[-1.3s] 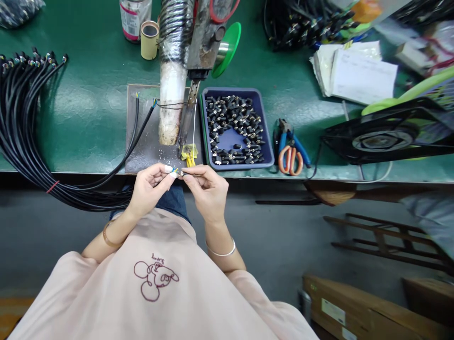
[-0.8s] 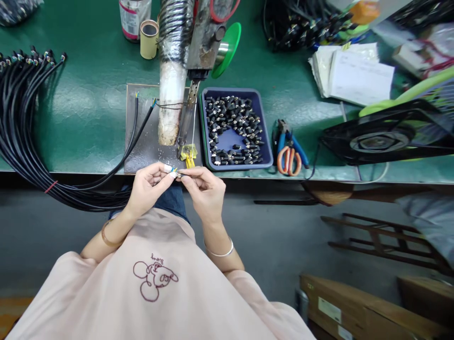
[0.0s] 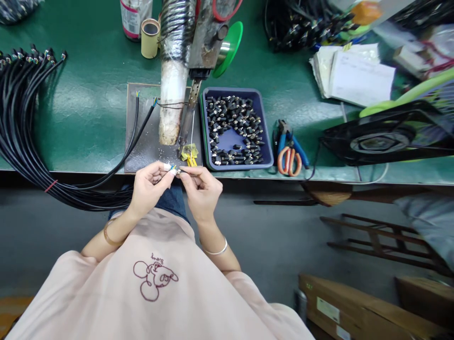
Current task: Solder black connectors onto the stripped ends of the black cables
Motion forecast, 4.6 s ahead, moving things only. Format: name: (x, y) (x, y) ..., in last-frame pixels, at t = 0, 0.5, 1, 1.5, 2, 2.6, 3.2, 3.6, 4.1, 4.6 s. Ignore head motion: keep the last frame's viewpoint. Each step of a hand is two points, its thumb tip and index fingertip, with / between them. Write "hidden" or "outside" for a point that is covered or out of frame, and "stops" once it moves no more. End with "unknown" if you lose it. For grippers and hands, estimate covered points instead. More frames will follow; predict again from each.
black cable with stripped end: (160, 175) (158, 170) (160, 165) (162, 163) (161, 165) (158, 167) (160, 163) (160, 162) (161, 165) (159, 172)
small black connector: (179, 171) (181, 167) (179, 161) (180, 159) (179, 160) (180, 164) (181, 159) (181, 157) (181, 163) (184, 170)
thin silver solder wire: (193, 127) (200, 127) (200, 122) (200, 118) (199, 118) (195, 121) (194, 121) (191, 123) (194, 122) (200, 124)
left hand: (183, 171)/(171, 178) (181, 165)/(170, 171) (182, 158)/(170, 164) (182, 156)/(172, 163) (180, 159)/(171, 166) (176, 163)/(173, 169) (177, 159)/(173, 164) (177, 157)/(173, 163) (176, 165)/(172, 168) (177, 174)/(174, 174)
right hand: (181, 172)/(178, 172) (193, 171)/(194, 173) (182, 168)/(181, 173) (183, 164)/(182, 168) (182, 166)/(181, 172) (184, 165)/(183, 172) (183, 163)/(181, 168) (184, 160)/(183, 166) (185, 167)/(185, 174) (185, 170)/(183, 173)

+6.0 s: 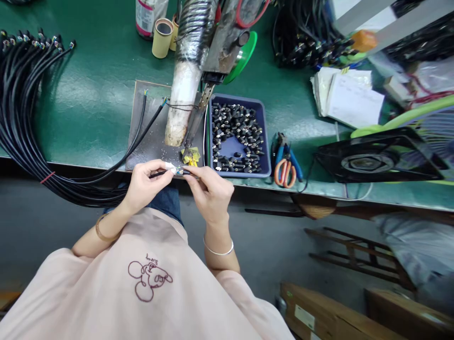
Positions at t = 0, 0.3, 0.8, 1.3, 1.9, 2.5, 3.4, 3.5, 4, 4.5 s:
black cable with stripped end: (158, 173) (158, 171) (161, 164) (161, 163) (159, 164) (164, 177) (163, 174) (163, 175) (164, 178) (161, 173)
small black connector: (186, 172) (184, 168) (185, 160) (186, 158) (186, 162) (188, 173) (185, 169) (185, 169) (185, 174) (184, 169)
left hand: (176, 172)/(174, 174) (176, 168)/(174, 172) (175, 160)/(175, 166) (176, 159)/(178, 164) (177, 162)/(174, 166) (178, 176)/(179, 179) (172, 173)/(172, 178) (173, 174)/(172, 179) (174, 176)/(175, 183) (173, 171)/(175, 175)
right hand: (185, 175)/(181, 171) (223, 176)/(229, 164) (186, 166)/(185, 173) (187, 163)/(186, 167) (186, 169)/(185, 174) (205, 172)/(202, 173) (192, 179)/(182, 173) (193, 178)/(182, 170) (188, 172)/(185, 174) (215, 176)/(218, 163)

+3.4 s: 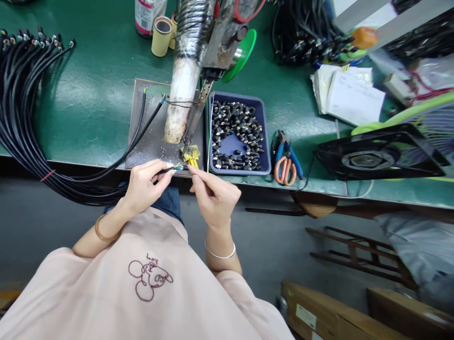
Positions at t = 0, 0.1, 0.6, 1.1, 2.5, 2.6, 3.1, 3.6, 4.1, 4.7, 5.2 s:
black cable with stripped end: (162, 172) (163, 173) (163, 176) (160, 171) (160, 165) (160, 165) (158, 167) (162, 168) (166, 166) (165, 164) (165, 162)
small black connector: (185, 166) (185, 166) (184, 171) (184, 166) (185, 161) (185, 161) (183, 164) (184, 163) (186, 160) (186, 157) (187, 156)
thin silver solder wire: (209, 129) (209, 130) (208, 128) (204, 133) (204, 122) (203, 122) (199, 125) (207, 126) (208, 122) (205, 122) (204, 122)
left hand: (172, 170)/(172, 176) (173, 171)/(172, 177) (174, 173)/(174, 180) (172, 169)/(175, 173) (174, 162)/(174, 166) (174, 163)/(174, 165) (174, 167)/(173, 167) (172, 166)/(172, 173) (175, 164)/(174, 172) (175, 163)/(176, 167) (176, 160)/(178, 164)
right hand: (192, 177)/(182, 170) (192, 175)/(182, 168) (188, 169)/(184, 172) (215, 172)/(218, 160) (187, 167)/(185, 172) (187, 167)/(186, 171) (187, 166)/(187, 171) (216, 166)/(217, 166) (188, 167)/(187, 171) (189, 164)/(188, 170) (187, 162)/(186, 168)

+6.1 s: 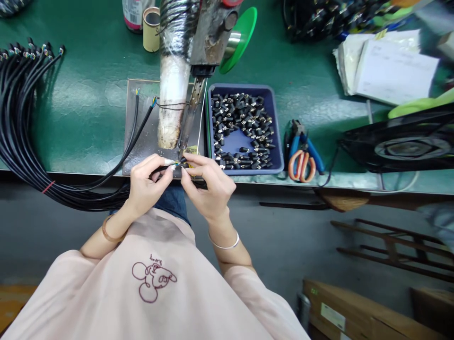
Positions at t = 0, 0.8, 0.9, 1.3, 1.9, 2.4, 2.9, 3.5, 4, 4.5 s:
black cable with stripped end: (160, 169) (162, 181) (164, 181) (152, 184) (158, 186) (154, 188) (154, 182) (156, 182) (158, 181) (157, 174)
small black connector: (184, 161) (184, 177) (190, 178) (179, 180) (171, 180) (180, 182) (180, 181) (181, 179) (182, 179) (182, 170)
thin silver solder wire: (201, 123) (208, 127) (204, 126) (201, 130) (206, 132) (203, 131) (199, 132) stops
left hand: (172, 166)/(173, 172) (174, 178)/(176, 182) (174, 180)/(177, 180) (173, 186)/(170, 187) (166, 182)/(170, 187) (173, 187)/(168, 188) (175, 185)/(170, 187) (176, 182)/(169, 185) (178, 181)/(173, 182) (177, 171)/(170, 174)
right hand: (184, 170)/(183, 176) (189, 168)/(195, 187) (187, 171)/(193, 187) (181, 181)/(178, 180) (171, 179)/(172, 183) (180, 180)/(181, 181) (178, 183)/(178, 182) (179, 181)/(178, 181) (182, 180)/(180, 178) (193, 180)/(191, 175)

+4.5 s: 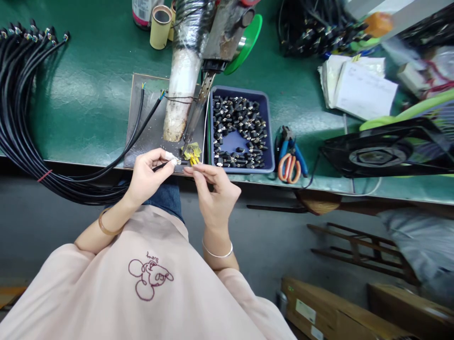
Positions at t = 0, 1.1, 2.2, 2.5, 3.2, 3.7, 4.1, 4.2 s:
right hand: (195, 173)/(194, 168) (235, 162)/(234, 168) (186, 163)/(186, 168) stops

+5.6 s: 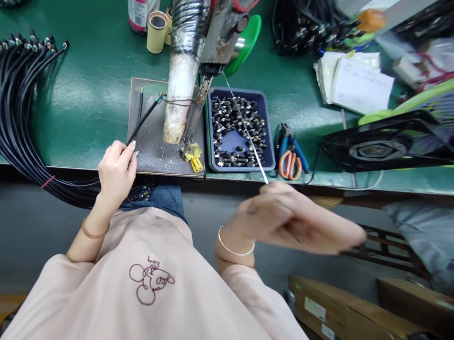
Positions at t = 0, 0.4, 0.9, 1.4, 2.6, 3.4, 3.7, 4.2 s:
black cable with stripped end: (137, 129) (128, 132) (121, 128) (122, 128) (123, 110) (157, 177) (164, 180) (165, 184)
small black connector: hidden hidden hidden (246, 144) (275, 147) (237, 170) (197, 176) (188, 175)
thin silver solder wire: (245, 127) (241, 107) (233, 102) (233, 102) (251, 101) (238, 127) (215, 129) (210, 125)
left hand: (134, 153)/(138, 146) (125, 141)/(126, 142) (127, 132)/(119, 114) (124, 133)/(121, 113) (137, 132)/(135, 129) (176, 173)/(169, 171) (185, 181)/(178, 180) (189, 188)/(182, 185)
right hand: (257, 198)/(243, 202) (248, 154)/(250, 156) (234, 142)/(237, 146) (235, 144)/(236, 147) (269, 149)/(278, 159) (240, 179)/(237, 187) (200, 182)/(197, 185) (189, 181)/(185, 181)

